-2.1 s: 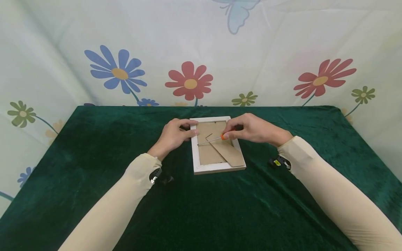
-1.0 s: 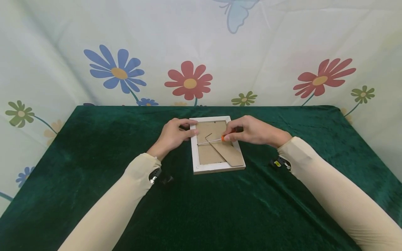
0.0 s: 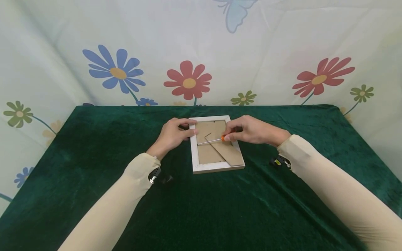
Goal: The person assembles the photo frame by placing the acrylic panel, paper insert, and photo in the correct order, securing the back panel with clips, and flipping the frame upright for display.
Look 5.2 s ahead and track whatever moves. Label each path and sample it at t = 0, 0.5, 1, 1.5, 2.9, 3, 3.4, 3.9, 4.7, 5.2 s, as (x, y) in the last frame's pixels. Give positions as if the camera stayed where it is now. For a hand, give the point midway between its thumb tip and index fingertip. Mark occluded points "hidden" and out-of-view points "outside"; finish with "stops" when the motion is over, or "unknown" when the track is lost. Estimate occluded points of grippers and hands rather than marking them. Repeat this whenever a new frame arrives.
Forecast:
orange-handled screwdriver: (223, 139) (225, 140) (225, 140) (228, 141) (247, 150) stops
right hand: (221, 140) (222, 141) (222, 141) (224, 140) (243, 149) stops

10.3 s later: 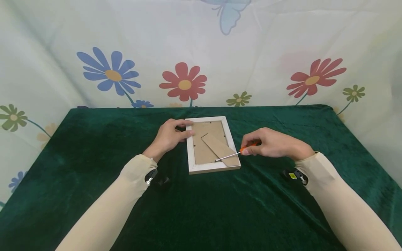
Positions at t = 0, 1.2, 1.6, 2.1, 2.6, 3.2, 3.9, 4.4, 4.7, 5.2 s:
orange-handled screwdriver: (242, 151) (240, 149) (240, 148) (240, 149) (240, 134) (246, 110) (253, 109) (256, 116) (254, 121) (254, 122)
right hand: (237, 153) (236, 150) (236, 150) (238, 150) (236, 137) (242, 114) (248, 112) (251, 118) (250, 122) (251, 122)

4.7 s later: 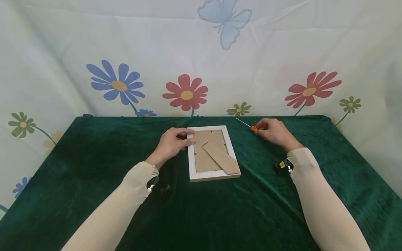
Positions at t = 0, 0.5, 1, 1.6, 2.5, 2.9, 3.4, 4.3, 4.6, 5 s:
wooden photo frame: (212, 153) (212, 153) (212, 153) (212, 153) (212, 152) (212, 152) (212, 148) (210, 144) (208, 143) (204, 143)
left hand: (190, 137) (190, 137) (190, 137) (190, 136) (187, 137) (188, 136) (188, 128) (190, 120) stops
right hand: (250, 130) (251, 131) (252, 129) (246, 123) (223, 138) (222, 139) (222, 138) (218, 137) (210, 137) (204, 139)

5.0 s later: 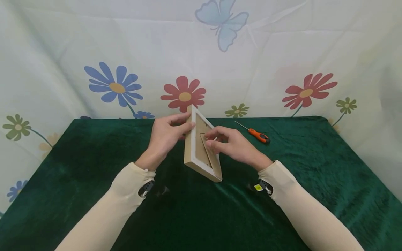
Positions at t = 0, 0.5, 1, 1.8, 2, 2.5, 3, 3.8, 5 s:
wooden photo frame: (203, 144) (207, 144) (215, 143) (223, 142) (225, 142) (228, 142) (228, 140) (228, 134) (215, 136)
left hand: (188, 119) (196, 120) (203, 124) (205, 142) (207, 146) (207, 146) (204, 141) (199, 133) (189, 129)
right hand: (202, 140) (205, 132) (210, 126) (220, 120) (222, 120) (229, 119) (233, 116) (239, 114) (230, 124)

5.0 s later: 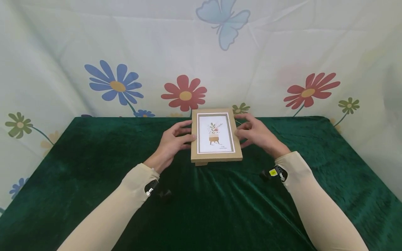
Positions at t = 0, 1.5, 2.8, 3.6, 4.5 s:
right hand: (230, 124) (224, 131) (224, 132) stops

